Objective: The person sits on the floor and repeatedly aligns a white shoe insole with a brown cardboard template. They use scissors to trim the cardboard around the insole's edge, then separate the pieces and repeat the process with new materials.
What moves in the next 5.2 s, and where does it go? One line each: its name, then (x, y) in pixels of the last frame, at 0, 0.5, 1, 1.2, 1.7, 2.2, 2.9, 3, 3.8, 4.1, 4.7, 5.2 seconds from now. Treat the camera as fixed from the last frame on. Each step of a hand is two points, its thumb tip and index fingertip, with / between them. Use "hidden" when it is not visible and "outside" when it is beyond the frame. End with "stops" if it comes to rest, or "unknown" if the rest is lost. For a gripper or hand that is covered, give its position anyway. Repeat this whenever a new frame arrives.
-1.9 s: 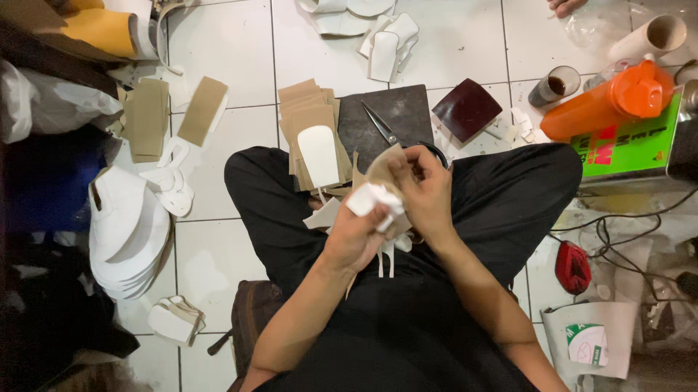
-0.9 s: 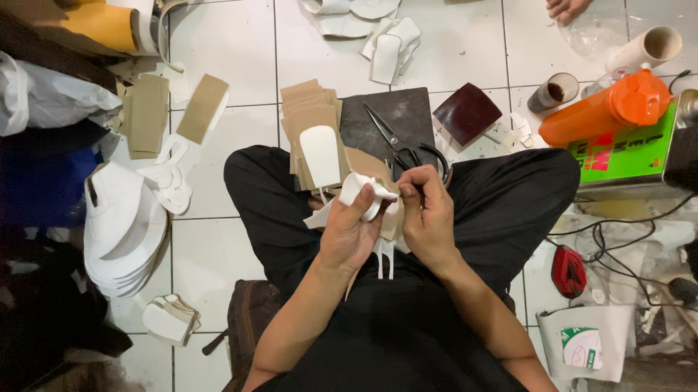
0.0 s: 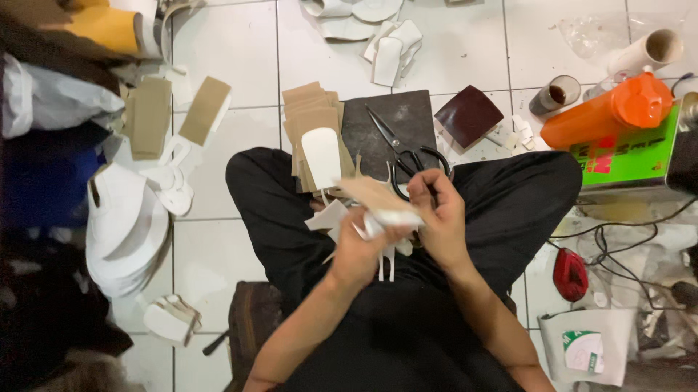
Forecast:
white insole piece with trimmed tan backing: (384, 210) (371, 210) (376, 214) (386, 214) (387, 208) (380, 212) (359, 199) (364, 201) (372, 202) (375, 205) (367, 202) (394, 226)
left hand: (416, 228)/(392, 210) (396, 208)/(389, 205) (396, 216)/(392, 219) (402, 216)/(403, 225) (373, 211)/(403, 198) (406, 237)/(390, 226) (376, 203)/(382, 198) (382, 207)/(384, 196) (371, 207)/(379, 199) (355, 207)/(372, 200) (355, 193)/(366, 200) (384, 222)/(383, 209)
right hand: (417, 182)/(411, 191) (393, 199)/(394, 196) (399, 199)/(400, 206) (408, 188)/(404, 202) (408, 199)/(395, 194) (399, 203)/(406, 193) (389, 205)/(403, 195) (395, 201)/(404, 195) (391, 206)/(402, 201) (386, 210)/(391, 212) (406, 200)/(405, 202) (412, 199)/(402, 195)

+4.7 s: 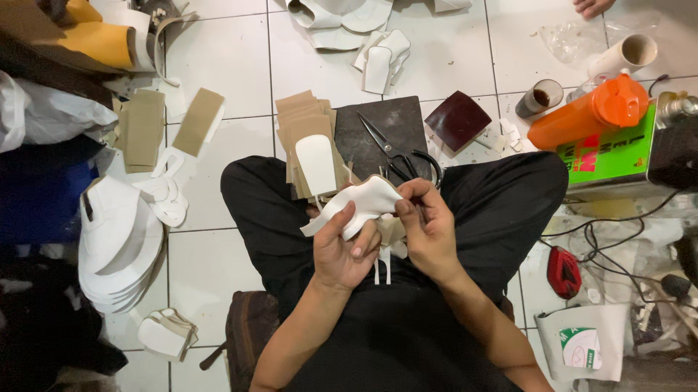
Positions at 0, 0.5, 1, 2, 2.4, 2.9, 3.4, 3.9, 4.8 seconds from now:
white insole piece with trimmed tan backing: (363, 204) (390, 226) (385, 226) (375, 194) (388, 197) (411, 233) (415, 234) (419, 246) (379, 231)
left hand: (352, 195)/(362, 201) (381, 222)/(379, 209) (379, 214)/(379, 206) (345, 190)/(349, 184) (347, 192)/(360, 181) (392, 218)/(391, 218) (390, 218)/(393, 217) (396, 241)/(396, 223) (380, 228)/(375, 210)
right hand: (401, 200)/(400, 203) (407, 198)/(397, 195) (399, 202)/(399, 208) (399, 214)/(428, 180) (385, 221)/(429, 192) (407, 254)/(403, 237) (415, 247)/(413, 232) (407, 269)/(408, 256) (383, 233)/(388, 223)

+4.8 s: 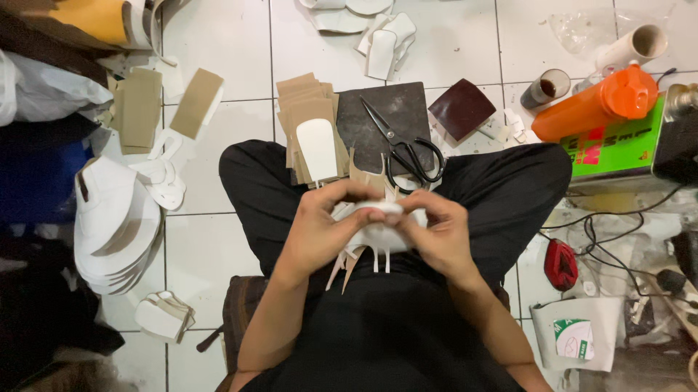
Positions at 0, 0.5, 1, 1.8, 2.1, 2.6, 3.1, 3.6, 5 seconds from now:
white insole piece with trimmed tan backing: (381, 218) (387, 212) (381, 207) (382, 205) (386, 211) (388, 202) (386, 195) (397, 204) (384, 224)
left hand: (383, 214)/(378, 196) (381, 204)/(378, 194) (381, 194)/(369, 186) (389, 196)/(383, 183) (384, 194)/(383, 191) (393, 203)/(382, 184) (380, 189)/(372, 184) (396, 198)/(394, 189) (379, 223)/(372, 209)
right hand: (384, 220)/(390, 209) (407, 195)/(409, 198) (385, 200)/(398, 188) (390, 195)/(398, 188) (396, 187)/(398, 188) (399, 187)/(404, 167) (393, 188)/(403, 163) (401, 191)/(403, 181) (386, 212)/(398, 202)

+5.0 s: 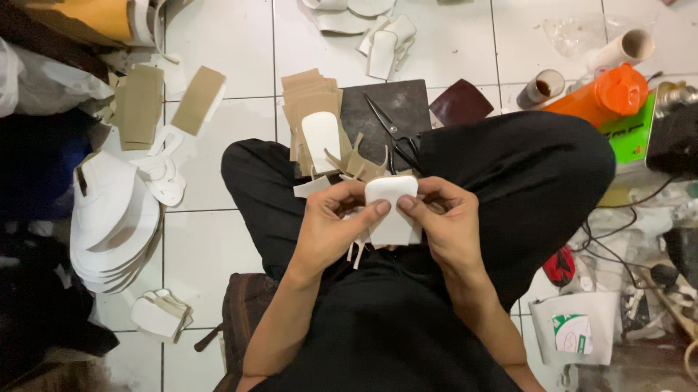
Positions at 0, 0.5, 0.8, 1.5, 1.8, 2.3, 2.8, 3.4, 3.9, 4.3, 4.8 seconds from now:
white insole piece with trimmed tan backing: (393, 210) (392, 208) (389, 200) (392, 49) (392, 43) stops
white insole piece on rectangular tan sheet: (321, 137) (321, 137) (321, 137) (322, 133) (323, 132) (283, 118) (364, 173) (361, 190) (321, 179) (345, 188) (353, 185)
large black scissors: (396, 135) (396, 135) (396, 135) (396, 135) (396, 135) (403, 137) (455, 134) (454, 153) (419, 193) (395, 219) (405, 206)
left hand: (389, 206)/(381, 194) (396, 211)/(388, 183) (389, 192)/(379, 181) (324, 125)/(293, 113) (331, 136)/(299, 116) (290, 114)/(275, 110) (376, 172)/(370, 161) (389, 214)/(384, 187) (340, 182)/(337, 160) (364, 195)/(346, 147) (376, 194)/(366, 163)
right hand: (394, 199)/(405, 189) (396, 200)/(407, 191) (394, 196)/(405, 180) (406, 47)/(408, 41) (404, 106)/(412, 98) (405, 166)/(422, 147) (396, 196)/(418, 170) (405, 208)/(418, 193) (431, 241)/(393, 205) (417, 271)/(377, 241) (440, 253)/(377, 227)

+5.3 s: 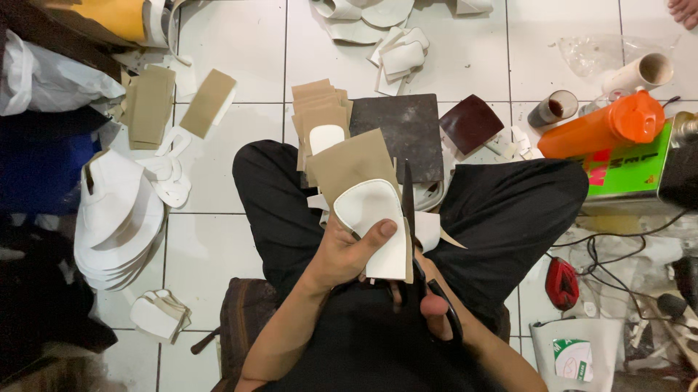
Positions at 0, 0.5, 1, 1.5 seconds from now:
white insole piece on rectangular tan sheet: (365, 209) (369, 219) (362, 228) (351, 233)
large black scissors: (413, 249) (408, 250) (406, 259) (404, 261)
left hand: (394, 222)/(389, 211) (376, 208)/(374, 190) (375, 225)/(372, 221) (376, 233)/(377, 230)
right hand: (448, 307)/(383, 274) (432, 308)/(380, 250) (437, 323)/(385, 279) (442, 327)/(416, 299)

